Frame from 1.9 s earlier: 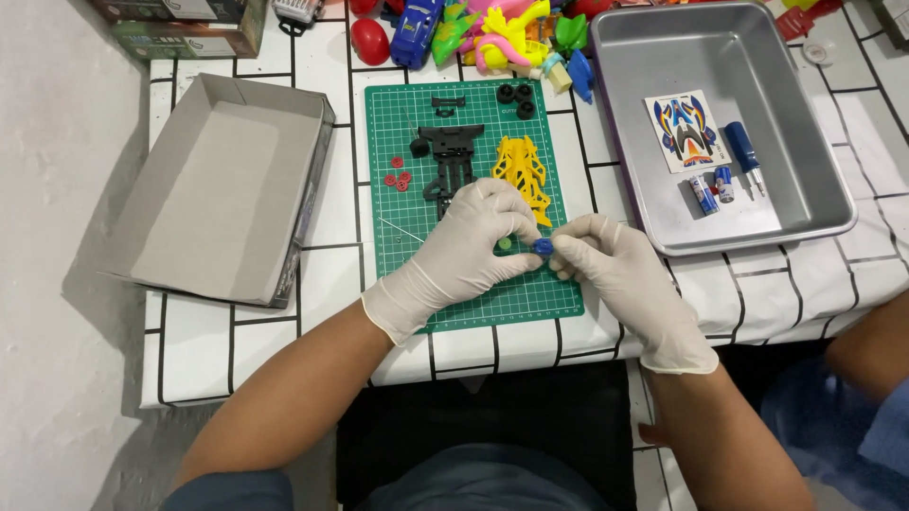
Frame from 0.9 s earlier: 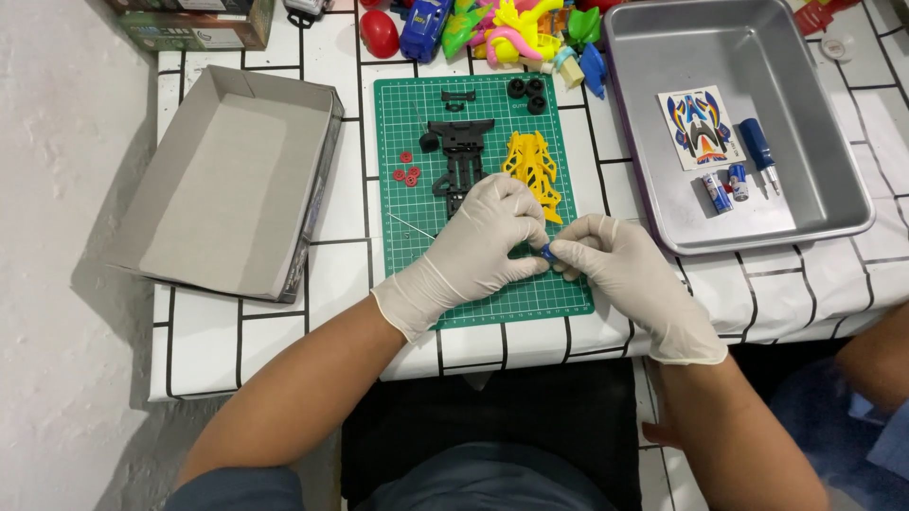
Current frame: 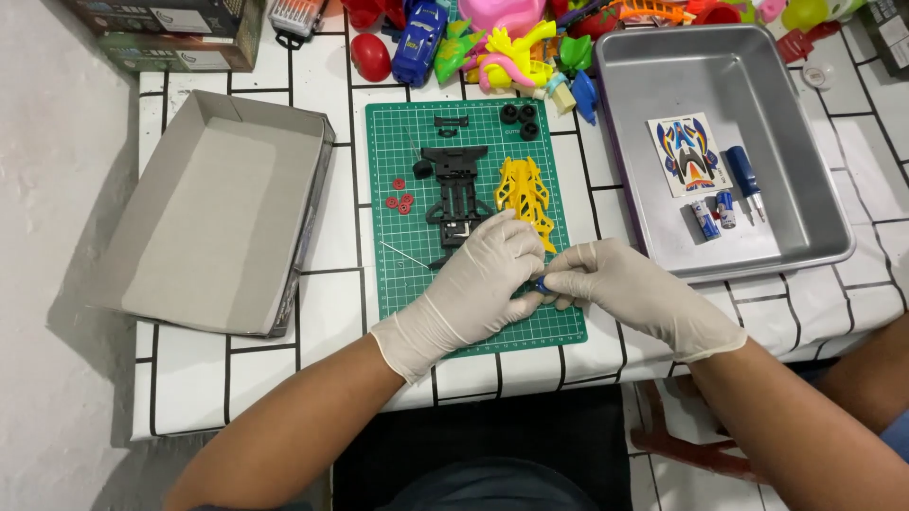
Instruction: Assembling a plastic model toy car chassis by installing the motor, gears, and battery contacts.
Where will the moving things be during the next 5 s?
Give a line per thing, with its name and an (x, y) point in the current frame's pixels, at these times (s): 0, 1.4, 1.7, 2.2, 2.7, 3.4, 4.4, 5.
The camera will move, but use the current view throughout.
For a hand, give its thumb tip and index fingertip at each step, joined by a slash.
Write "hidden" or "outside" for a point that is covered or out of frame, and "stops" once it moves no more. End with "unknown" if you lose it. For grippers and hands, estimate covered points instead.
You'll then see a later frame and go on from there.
small silver motor with blue cap: (540, 285) (539, 265) (459, 188) (431, 166) (443, 174) (484, 160) (459, 227) (458, 226)
black plastic car chassis: (457, 199) (457, 199) (457, 199) (457, 199) (457, 199) (441, 204) (439, 195) (441, 196)
left hand: (541, 297)/(527, 283) (550, 284)/(530, 276) (465, 192)/(473, 199) (436, 168)/(438, 171) (468, 193)/(453, 175) (429, 192)/(440, 166) (445, 243)/(438, 222) (445, 245)/(440, 225)
right hand: (538, 283)/(538, 284) (583, 254)/(558, 259) (532, 189)/(521, 186) (429, 183)/(436, 135) (442, 186)/(452, 147) (480, 172)/(475, 139) (463, 242)/(457, 221) (464, 238)/(458, 222)

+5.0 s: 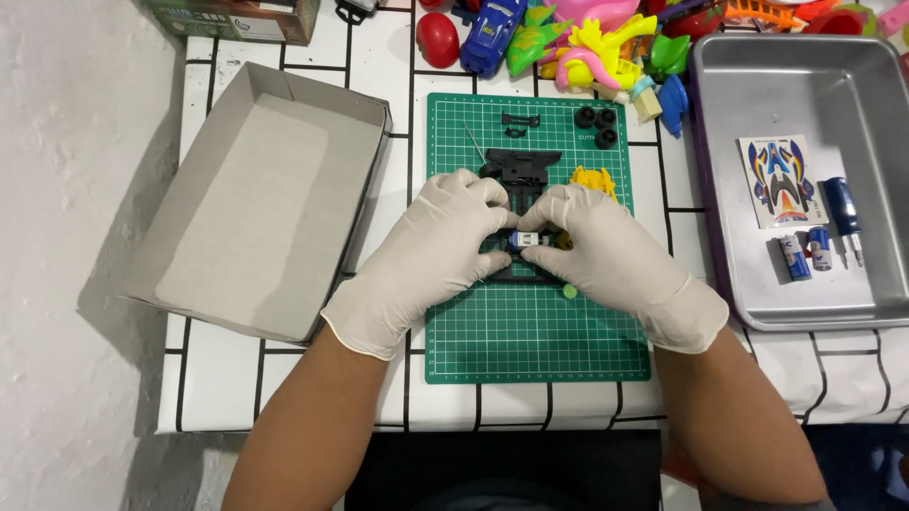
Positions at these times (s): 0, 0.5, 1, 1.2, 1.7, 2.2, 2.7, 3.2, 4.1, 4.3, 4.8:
small silver motor with blue cap: (525, 240) (523, 239) (523, 239) (535, 220) (535, 229) (535, 229) (521, 240) stops
right hand: (531, 254)/(526, 236) (531, 251)/(521, 236) (533, 249)/(524, 232) (547, 234)/(539, 210) (548, 250)/(539, 226) (548, 245)/(538, 215) (532, 251)/(523, 234) (530, 251)/(522, 241) (531, 247)/(539, 247) stops

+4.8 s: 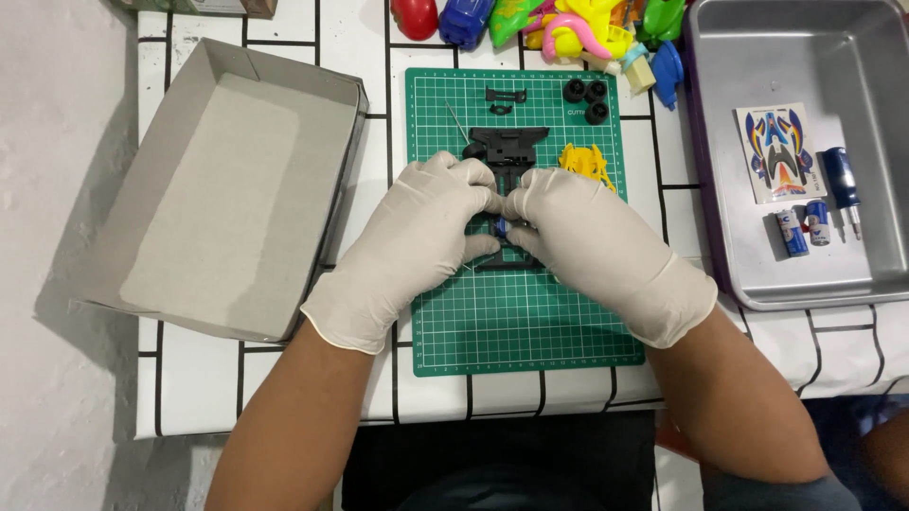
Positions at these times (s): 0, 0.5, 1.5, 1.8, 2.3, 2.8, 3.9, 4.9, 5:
small silver motor with blue cap: (504, 227) (504, 226) (525, 225) (524, 226) (511, 223) (511, 223) (552, 242) hidden hidden
black plastic car chassis: (507, 190) (507, 195) (515, 195) (516, 195) (511, 199) (511, 196) (530, 209) (497, 339) (495, 332)
left hand: (495, 250)/(487, 225) (499, 251)/(488, 224) (521, 229)/(519, 221) (522, 231)/(517, 221) (483, 177)/(475, 170) (491, 184)/(489, 183) (467, 204)/(503, 155) (476, 152)/(487, 134) (482, 150)/(493, 131)
right hand: (522, 231)/(523, 229) (521, 232)/(521, 229) (601, 127)/(600, 175) (584, 131)/(582, 175) (550, 169)/(555, 173) (532, 187)/(544, 191) (537, 173)/(536, 162) (505, 306)/(509, 304) (499, 297)/(504, 291)

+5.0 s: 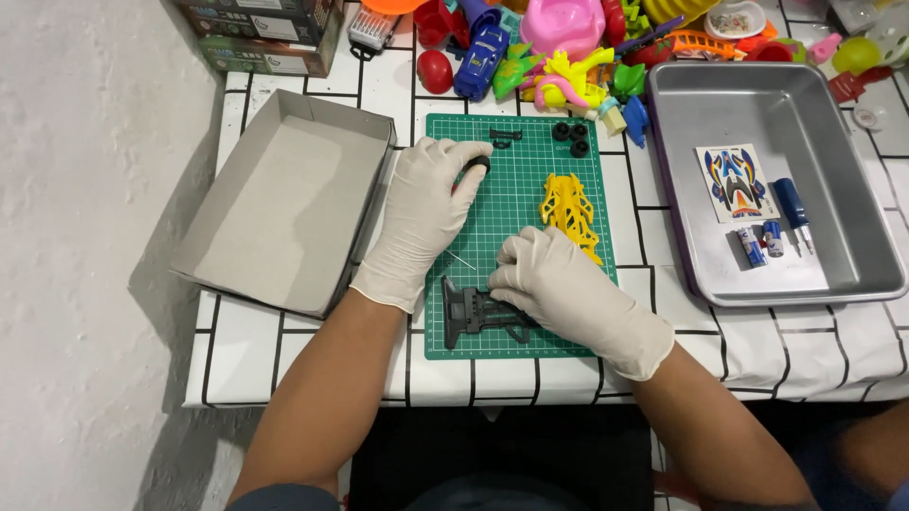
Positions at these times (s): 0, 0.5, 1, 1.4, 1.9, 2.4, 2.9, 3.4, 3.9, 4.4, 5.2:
black plastic car chassis: (491, 311) (504, 316) (504, 316) (504, 316) (504, 316) (504, 316) (504, 316) (504, 316) (504, 316) (508, 314) (513, 316)
black wheel on metal axle: (479, 163) (518, 198) (569, 260) (632, 314) (635, 318) (622, 320) (566, 391) (552, 395) (549, 387) (546, 369) (548, 358)
small light green gear: hidden (549, 276) hidden hidden hidden hidden hidden (522, 266) (530, 267) hidden hidden
left hand: (482, 168)/(491, 154) (523, 203)/(537, 189) (576, 274)/(579, 246) (551, 280)/(549, 280) (549, 282)/(537, 277) (546, 281)/(537, 276) (525, 269)/(529, 278) (537, 275)/(537, 285) (540, 280)/(552, 275) (548, 279)/(549, 286) (545, 278)/(537, 287)
right hand: (496, 290)/(501, 286) (569, 273)/(561, 268) (554, 277)/(568, 239) (604, 321)/(631, 294) (611, 324)/(639, 304) (603, 325)/(630, 299) (562, 400)/(562, 376) (547, 394)/(551, 379) (545, 388)/(551, 372) (542, 367)/(550, 354) (548, 357)/(553, 343)

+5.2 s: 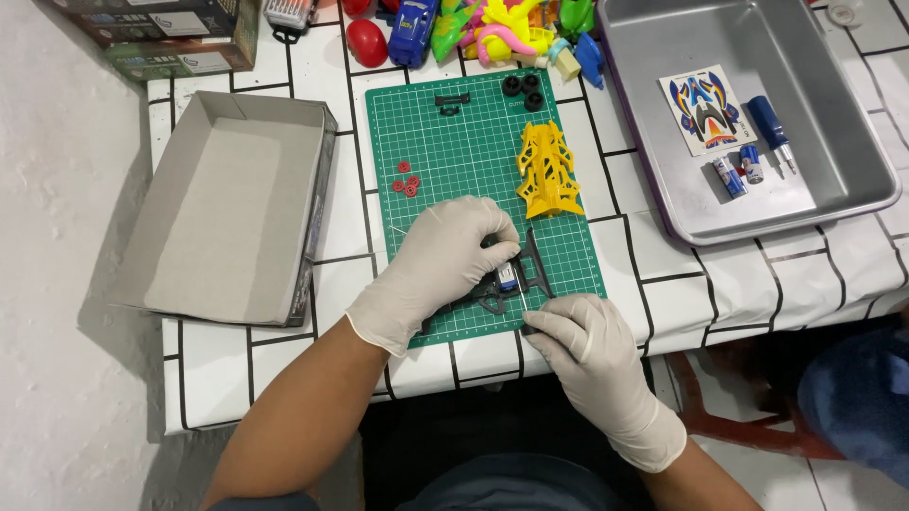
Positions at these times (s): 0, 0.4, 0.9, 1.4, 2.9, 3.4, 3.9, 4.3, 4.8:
small silver motor with blue cap: (506, 277) (506, 277) (506, 277) (506, 277) (441, 136) (455, 138) (465, 143) stops
black plastic car chassis: (486, 291) (487, 288) (487, 291) (488, 292) (425, 172) (440, 160) (454, 163) (455, 168) (448, 168)
black wheel on metal axle: (530, 328) (530, 321) (530, 316) (531, 317) (477, 124) (499, 120) (505, 113) (506, 119) (505, 126)
small light green gear: hidden hidden hidden hidden (408, 117) (425, 126) hidden hidden hidden
left hand: (515, 246)/(508, 256) (513, 246)/(505, 256) (511, 246)/(502, 262) (514, 247)/(501, 264) (405, 118)/(404, 116) (421, 115)/(415, 97) (428, 131)/(421, 117) (432, 132)/(423, 118) (429, 124)/(419, 108)
right hand: (529, 327)/(532, 312) (533, 318)/(534, 302) (532, 314)/(531, 301) (534, 313)/(532, 301) (465, 136)/(466, 95) (484, 134)/(489, 86) (496, 128)/(501, 87) (500, 135)/(504, 95) (492, 141)/(496, 104)

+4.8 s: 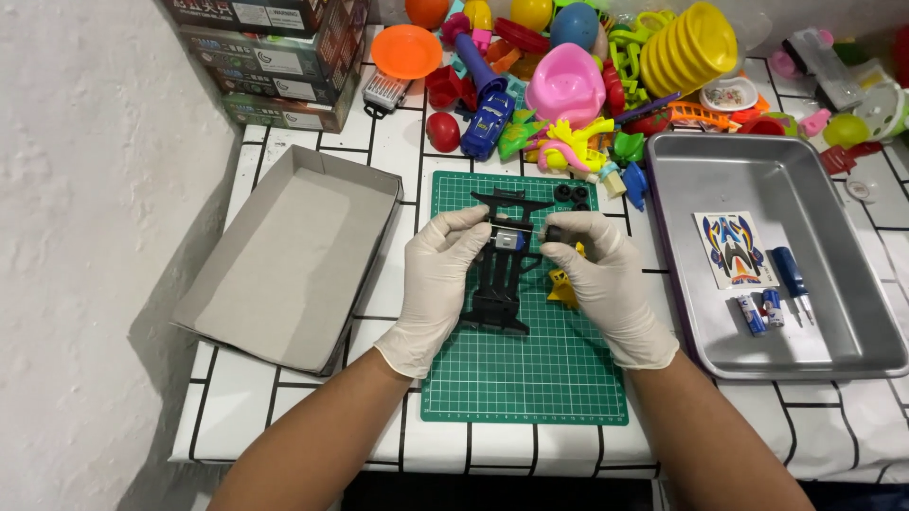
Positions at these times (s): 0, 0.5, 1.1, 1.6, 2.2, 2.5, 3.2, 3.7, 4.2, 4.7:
small silver motor with blue cap: (510, 240) (515, 244) (514, 244) (520, 241) (521, 246) (515, 247) (515, 247) (521, 252) (514, 237) (491, 193)
black plastic car chassis: (501, 265) (508, 268) (504, 269) (510, 261) (512, 259) (508, 266) (506, 271) (511, 273) (509, 262) (518, 212)
black wheel on metal axle: (555, 236) (559, 234) (556, 236) (559, 227) (557, 225) (560, 235) (558, 239) (553, 238) (542, 225) (497, 161)
left hand: (491, 223)/(484, 206) (495, 229)/(487, 213) (496, 230)/(486, 212) (510, 233)/(507, 201) (515, 238)/(521, 213) (507, 232)/(517, 217) (505, 230)/(521, 213) (513, 237)/(523, 219) (505, 224)/(517, 203) (467, 205)/(464, 174)
right hand: (541, 246)/(550, 216) (545, 241)/(549, 217) (542, 244)/(547, 219) (554, 231)/(555, 211) (553, 235)/(553, 207) (553, 244)/(555, 214) (543, 244)/(543, 221) (544, 249)/(547, 221) (540, 240)/(545, 202) (564, 223)/(584, 181)

